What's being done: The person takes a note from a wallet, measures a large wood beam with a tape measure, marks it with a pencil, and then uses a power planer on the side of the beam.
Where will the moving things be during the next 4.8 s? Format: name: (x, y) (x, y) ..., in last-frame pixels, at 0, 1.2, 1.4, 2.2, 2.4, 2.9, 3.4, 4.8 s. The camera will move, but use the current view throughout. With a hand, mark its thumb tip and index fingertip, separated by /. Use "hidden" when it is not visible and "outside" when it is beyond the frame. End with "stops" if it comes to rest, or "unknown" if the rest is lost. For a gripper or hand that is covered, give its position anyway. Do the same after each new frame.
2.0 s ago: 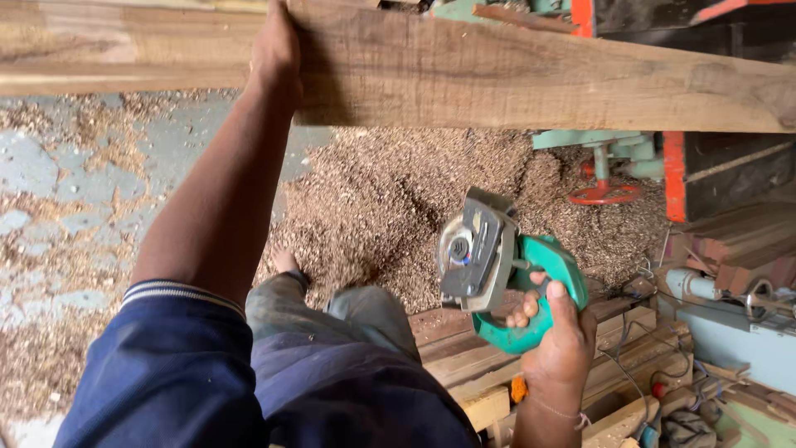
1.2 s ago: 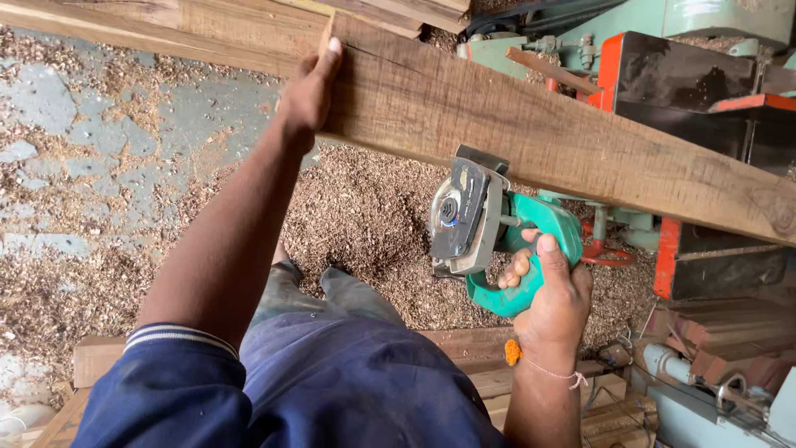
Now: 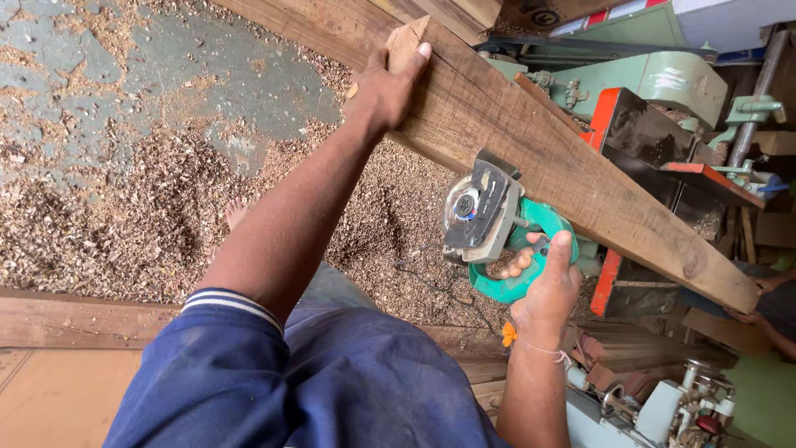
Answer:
long wooden beam: (566, 172) (559, 161) (558, 160) (554, 156) (553, 154) (554, 148) stops
green handheld circular saw: (502, 227) (500, 220) (501, 217) (506, 200) (507, 196) (509, 191) (512, 186) (513, 182)
left hand: (428, 45)/(378, 46) (413, 41)/(380, 46) (414, 43)/(381, 48) (407, 44)/(380, 51) (403, 44)/(379, 50) (401, 47)/(382, 52) (394, 47)/(379, 51) (408, 43)/(381, 49)
right hand: (568, 234)/(533, 238) (564, 227)/(533, 242) (563, 226)/(534, 240) (566, 208)/(541, 221) (568, 206)/(542, 218) (570, 200)/(546, 211) (573, 193)/(548, 207) (571, 187)/(547, 198)

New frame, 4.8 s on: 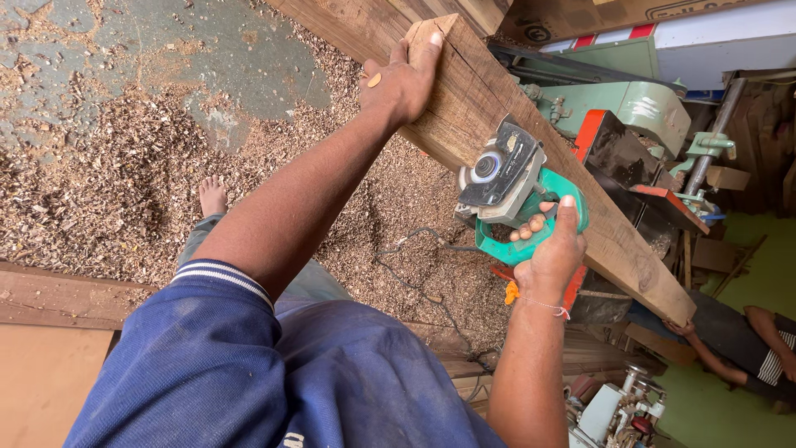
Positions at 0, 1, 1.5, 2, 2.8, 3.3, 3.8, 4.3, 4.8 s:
long wooden beam: (560, 162) (559, 182) (554, 182) (555, 180) (552, 160) (555, 155) (555, 149) (482, 107) (479, 104)
green handheld circular saw: (516, 189) (496, 234) (498, 223) (505, 211) (516, 190) (521, 182) (523, 176) (529, 166) (533, 156)
left hand: (432, 41)/(398, 42) (427, 38)/(396, 40) (427, 38)/(397, 41) (426, 41)/(398, 43) (424, 40)/(399, 43) (422, 40)/(398, 45) (424, 39)/(382, 39) stops
right hand: (571, 200)/(547, 208) (546, 245)/(527, 255) (550, 238)/(528, 242) (558, 224)/(535, 235) (568, 202)/(547, 214) (575, 193)/(553, 205) (578, 185)/(557, 197) (584, 174)/(563, 187) (590, 165)/(569, 178)

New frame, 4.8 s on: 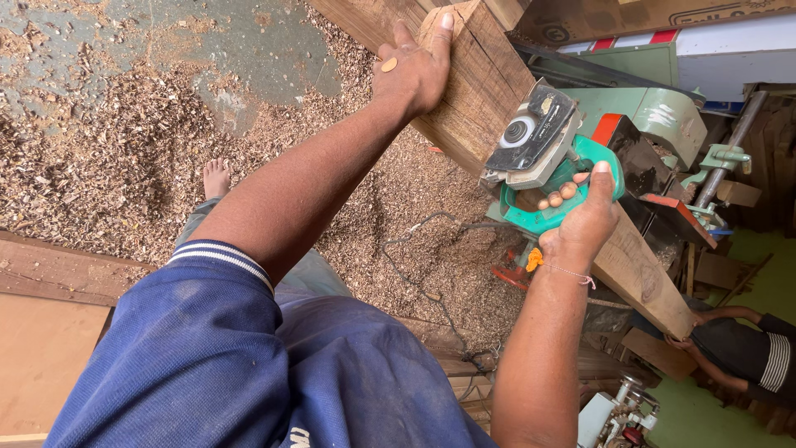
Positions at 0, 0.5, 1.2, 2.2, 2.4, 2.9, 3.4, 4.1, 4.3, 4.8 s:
long wooden beam: (495, 97) (492, 95) (515, 173) (536, 168) (553, 175) (563, 242) (529, 293) (564, 292) (570, 289) (583, 254)
green handheld circular saw: (547, 154) (557, 139) (575, 111) (625, 121) (632, 234) (532, 374) (514, 388) (460, 445) (457, 440) (507, 400)
left hand: (443, 28)/(395, 23) (442, 25)/(393, 24) (439, 27)/(394, 28) (462, 35)/(391, 21) (465, 37)/(398, 11) (419, 130)/(388, 110) (348, 239)/(339, 216) (433, 203)/(417, 184) (443, 185)/(431, 183) (466, 128)/(464, 128)
right hand: (607, 166)/(584, 179) (617, 148)/(592, 163) (642, 115)/(610, 130) (688, 154)/(651, 156) (675, 292)/(642, 286) (556, 419)/(539, 410) (532, 429)/(518, 419) outside outside (536, 433)/(521, 426)

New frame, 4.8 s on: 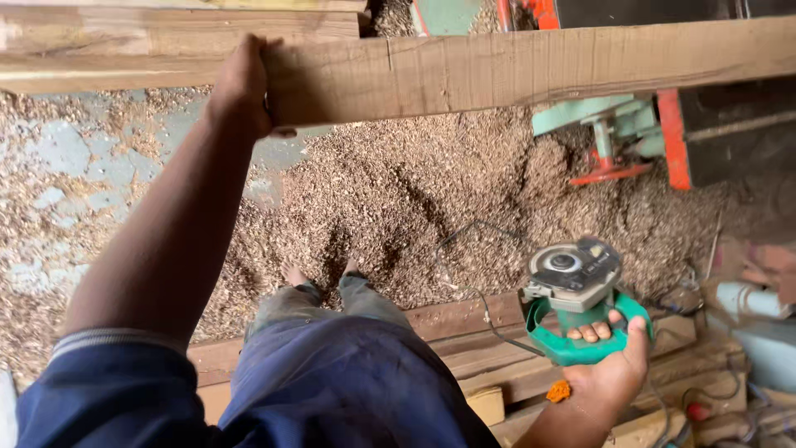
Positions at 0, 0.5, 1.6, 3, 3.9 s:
long wooden beam: (529, 68) (510, 46) (467, 34) (372, 40) (368, 39)
green handheld circular saw: (582, 299) (484, 162) (429, 111) (426, 76) (422, 44)
left hand: (260, 42)/(285, 48) outside/(265, 13) outside/(277, 6) (269, 19)/(282, 16) (271, 19)/(280, 17)
right hand: (647, 322)/(619, 322) (548, 139)/(529, 150) (473, 68)/(469, 97) (467, 26)/(468, 59) outside/(467, 27)

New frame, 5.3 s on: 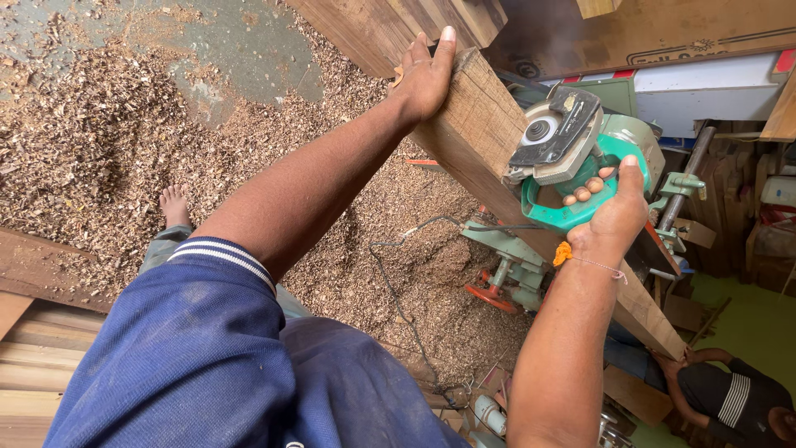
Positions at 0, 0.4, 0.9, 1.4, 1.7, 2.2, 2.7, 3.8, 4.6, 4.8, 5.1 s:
long wooden beam: (505, 187) (515, 198) (533, 199) (595, 244) (586, 279) (523, 322) (515, 285) (548, 225) (564, 210) (561, 203) (557, 195)
green handheld circular saw: (568, 154) (576, 145) (600, 121) (552, 370) (467, 421) (455, 407) (434, 420) (436, 403) (519, 267) (512, 241) (507, 229)
left hand: (450, 37)/(418, 36) (449, 37)/(419, 36) (447, 28)/(442, 70) (442, 38)/(446, 45) (410, 113)/(416, 113) (331, 226)/(344, 244) (340, 166)/(348, 191) (440, 30)/(439, 53) (464, 40)/(446, 50) (463, 36)/(444, 47) (470, 40)/(440, 54)
right hand: (636, 160)/(610, 175) (643, 146)/(614, 158) (660, 130)/(628, 141) (583, 428)/(564, 406) outside (471, 445)/(461, 439) outside (465, 437)/(452, 432) (567, 284)/(547, 281) (559, 248)/(538, 250) (558, 236)/(536, 239)

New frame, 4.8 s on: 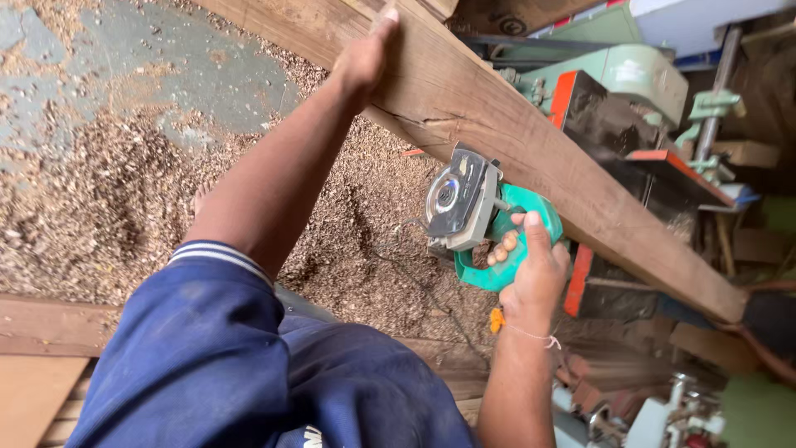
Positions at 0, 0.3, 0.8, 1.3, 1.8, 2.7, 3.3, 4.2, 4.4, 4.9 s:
long wooden beam: (547, 162) (538, 154) (532, 155) (532, 150) (525, 140) (523, 124) (458, 80) (447, 88) stops
green handheld circular saw: (485, 217) (481, 205) (479, 197) (476, 193) (480, 183) (489, 157) (494, 144) (501, 131) (503, 128) (506, 118)
left hand: (390, 12)/(383, 29) (396, 14)/(379, 38) (395, 16)/(371, 43) (394, 14)/(373, 35) (396, 14)/(373, 33) (397, 20)/(363, 44) stops
right hand: (536, 214)/(517, 220) (535, 201)/(515, 209) (531, 198)/(513, 209) (529, 196)/(509, 203) (533, 183)/(516, 196) (545, 156)/(528, 172) (550, 142)/(532, 159) (556, 124)/(540, 143) (559, 119)/(540, 139) (561, 108)/(543, 129)

